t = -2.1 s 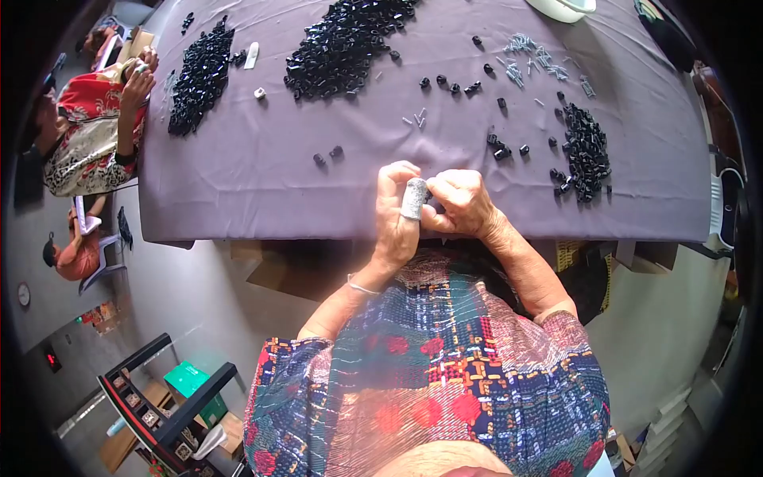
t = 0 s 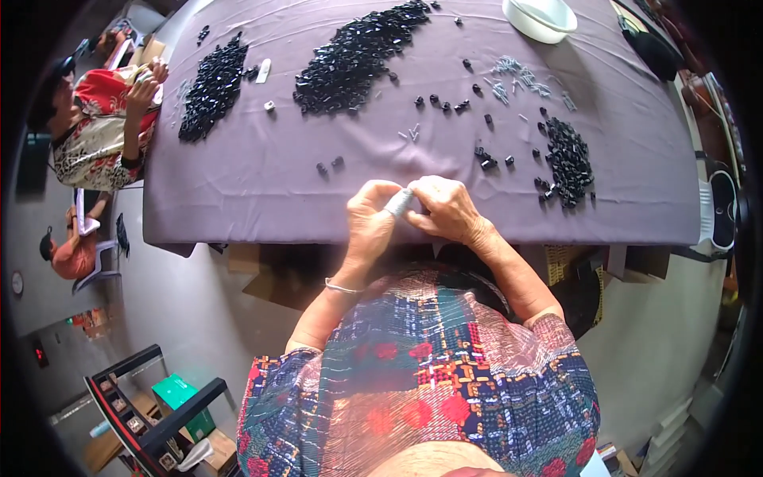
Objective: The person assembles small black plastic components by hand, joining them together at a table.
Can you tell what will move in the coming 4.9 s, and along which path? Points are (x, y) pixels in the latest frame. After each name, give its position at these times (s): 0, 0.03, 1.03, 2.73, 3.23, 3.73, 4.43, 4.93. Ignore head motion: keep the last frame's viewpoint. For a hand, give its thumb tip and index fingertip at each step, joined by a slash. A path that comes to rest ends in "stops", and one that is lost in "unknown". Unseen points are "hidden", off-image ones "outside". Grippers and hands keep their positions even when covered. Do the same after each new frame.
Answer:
small black plastic assembly: (409, 191) (408, 190) (333, 154) stops
black plastic cap: hidden hidden (455, 166) (419, 176) stops
black plastic housing: (463, 106) (463, 106) (463, 106) (463, 106) (480, 124) (425, 177) (425, 226) (418, 209)
right hand: (411, 208)/(417, 191) (412, 208)/(417, 192) (455, 172)/(459, 160) (488, 114)/(487, 104) (486, 133)/(488, 128) (437, 185)/(434, 178) (433, 230)/(426, 221) (430, 212)/(427, 202)

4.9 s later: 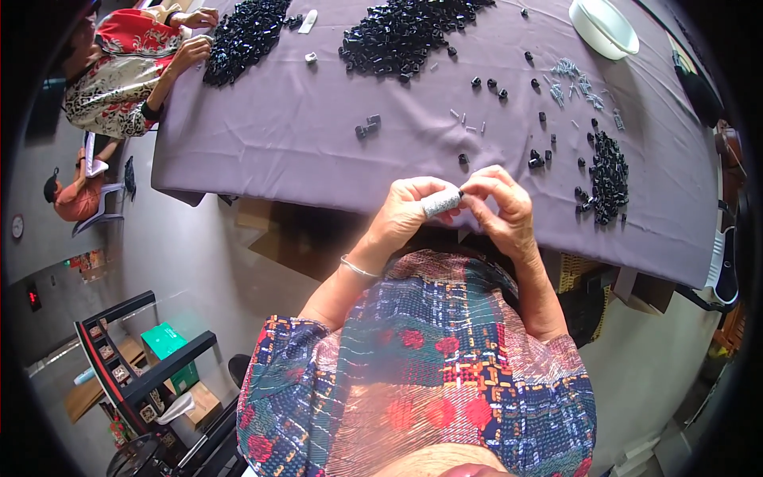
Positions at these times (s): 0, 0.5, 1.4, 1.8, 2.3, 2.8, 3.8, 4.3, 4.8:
black plastic cap: (463, 159) (463, 159) (463, 159) (463, 159) (463, 159) (463, 159) (465, 158) (475, 163) (473, 176)
black plastic housing: (461, 193) (440, 172) (442, 174) (458, 186) (459, 193) (458, 191) (447, 181) stops
small metal spring: (484, 126) (484, 126) (465, 167) (463, 185) (463, 193) (459, 191) (447, 177) stops
left hand: (454, 198)/(458, 197) (436, 179)/(440, 175) (438, 179)/(442, 175) (452, 191)/(453, 183) (453, 198)/(456, 188) (455, 193)/(459, 189) (443, 181)/(449, 182) stops
right hand: (469, 197)/(468, 187) (505, 133)/(504, 125) (476, 168)/(475, 164) (471, 191)/(469, 183) (472, 196)/(470, 188) (470, 192)/(467, 187) (473, 165)/(479, 151) (478, 169)/(479, 160) (475, 182)/(478, 169)

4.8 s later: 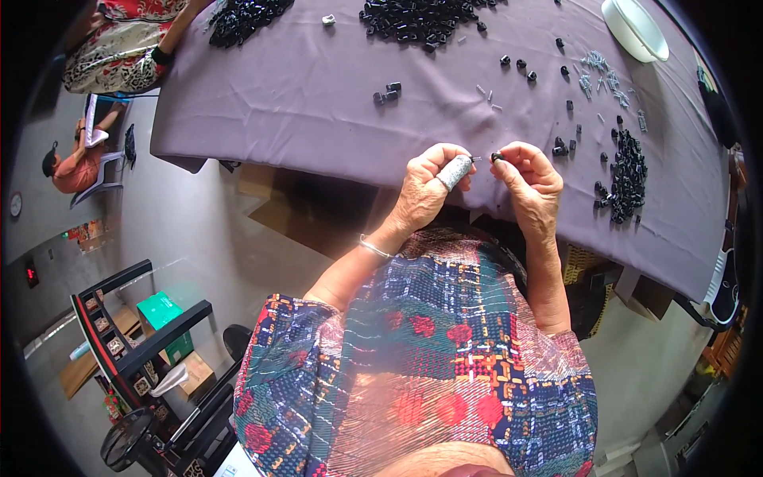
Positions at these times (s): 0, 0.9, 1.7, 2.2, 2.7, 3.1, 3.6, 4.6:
black plastic cap: (496, 157) (505, 165) (483, 167) (484, 159) (495, 165) (497, 169) (487, 172) (481, 176)
black plastic housing: (471, 159) hidden (477, 167) (478, 162) (491, 167) (494, 170) (485, 173) (479, 175)
right hand: (496, 164)/(500, 150) (511, 172)/(511, 159) (489, 174)/(490, 162) (480, 177)/(485, 153) (493, 179)/(498, 154) (496, 181)/(498, 157) (480, 183)/(488, 161) (467, 181)/(487, 181)

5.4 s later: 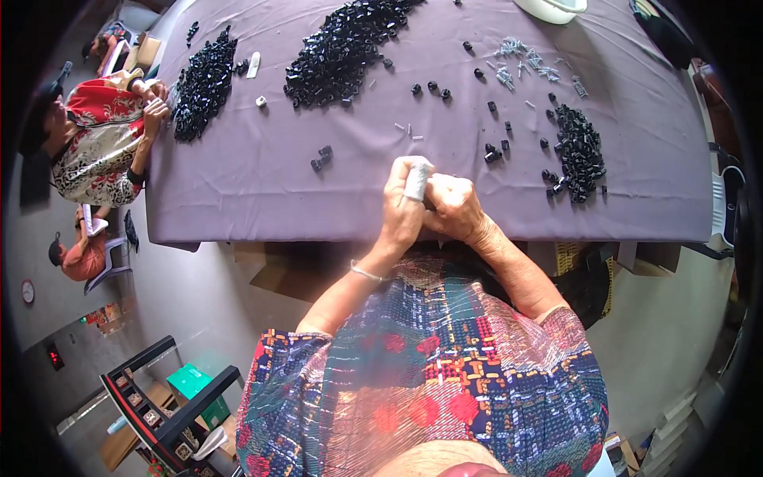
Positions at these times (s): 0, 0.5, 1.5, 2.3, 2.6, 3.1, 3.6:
black plastic cap: (427, 197) (390, 181) (316, 154) stops
black plastic housing: (424, 197) (389, 181) (316, 154) stops
black plastic housing: (508, 126) (508, 126) (436, 171) (406, 193) (415, 187) stops
small metal spring: hidden hidden hidden hidden (478, 136) (419, 186) (417, 192)
left hand: (424, 171)/(426, 172) (361, 167)/(355, 164) (418, 180)/(426, 170) (397, 195)/(402, 185) (403, 194)/(409, 180) (404, 191)/(409, 178) (409, 197)/(413, 185)
right hand: (415, 203)/(423, 192) (470, 161)/(471, 153) (438, 181)/(437, 171) (528, 100)/(532, 99) (484, 134)/(483, 129) (428, 187)/(425, 180) (422, 193)/(421, 188)

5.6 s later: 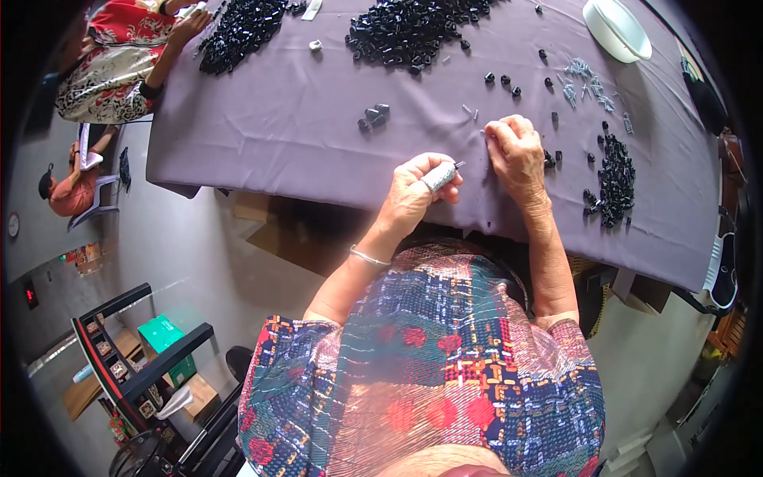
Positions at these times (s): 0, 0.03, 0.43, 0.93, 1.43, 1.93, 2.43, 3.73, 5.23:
black plastic housing: (455, 166) (458, 165) (453, 169) (454, 169) (455, 168) (460, 167) (476, 180) stops
small metal spring: (461, 163) (463, 163) (460, 166) (460, 166) (460, 165) (466, 165) (481, 180) hidden hidden
black plastic cap: (545, 156) (545, 156) (545, 156) (542, 148) (539, 141) (527, 159) (497, 178) (479, 189) (476, 183)
left hand: (448, 170)/(454, 166) (449, 170)/(456, 166) (446, 171)/(452, 168) (447, 171)/(451, 168) (447, 169)/(451, 168) (452, 170)/(456, 166) (469, 184)/(471, 182) stops
right hand: (492, 136)/(491, 129) (494, 137)/(494, 130) (578, 164)/(580, 158) (545, 158)/(546, 147) (534, 145)/(541, 137) (528, 163)/(528, 151) (499, 184)/(500, 168) (485, 195)/(484, 181) (484, 189)/(485, 178)

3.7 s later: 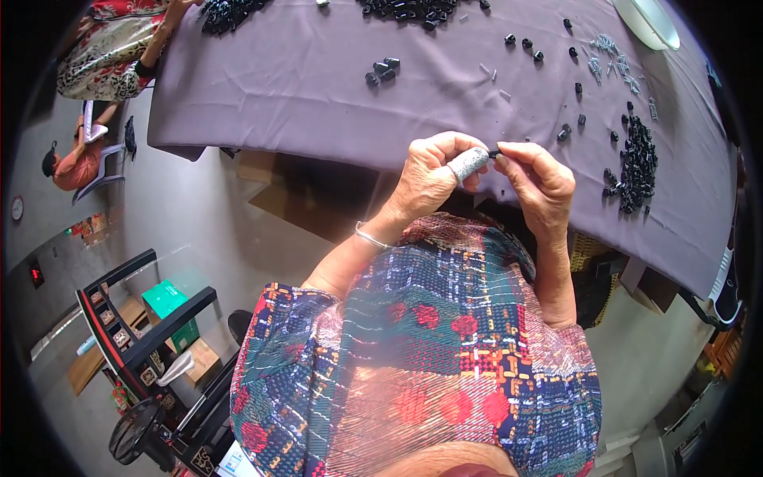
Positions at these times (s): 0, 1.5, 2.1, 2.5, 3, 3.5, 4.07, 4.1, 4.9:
left hand: (482, 157)/(485, 152) (480, 151)/(485, 150) (476, 155)/(481, 152) (475, 149)/(483, 154) (473, 133)/(485, 157) (479, 151)/(484, 159) (474, 156)/(475, 163) (473, 156)/(475, 163) (492, 128)/(494, 134)
right hand: (501, 161)/(501, 146) (500, 155)/(502, 143) (492, 159)/(496, 150) (488, 168)/(500, 144) (494, 171)/(506, 150) (482, 172)/(491, 146) (470, 176)/(488, 162) (470, 177)/(488, 165) (467, 171)/(495, 169)

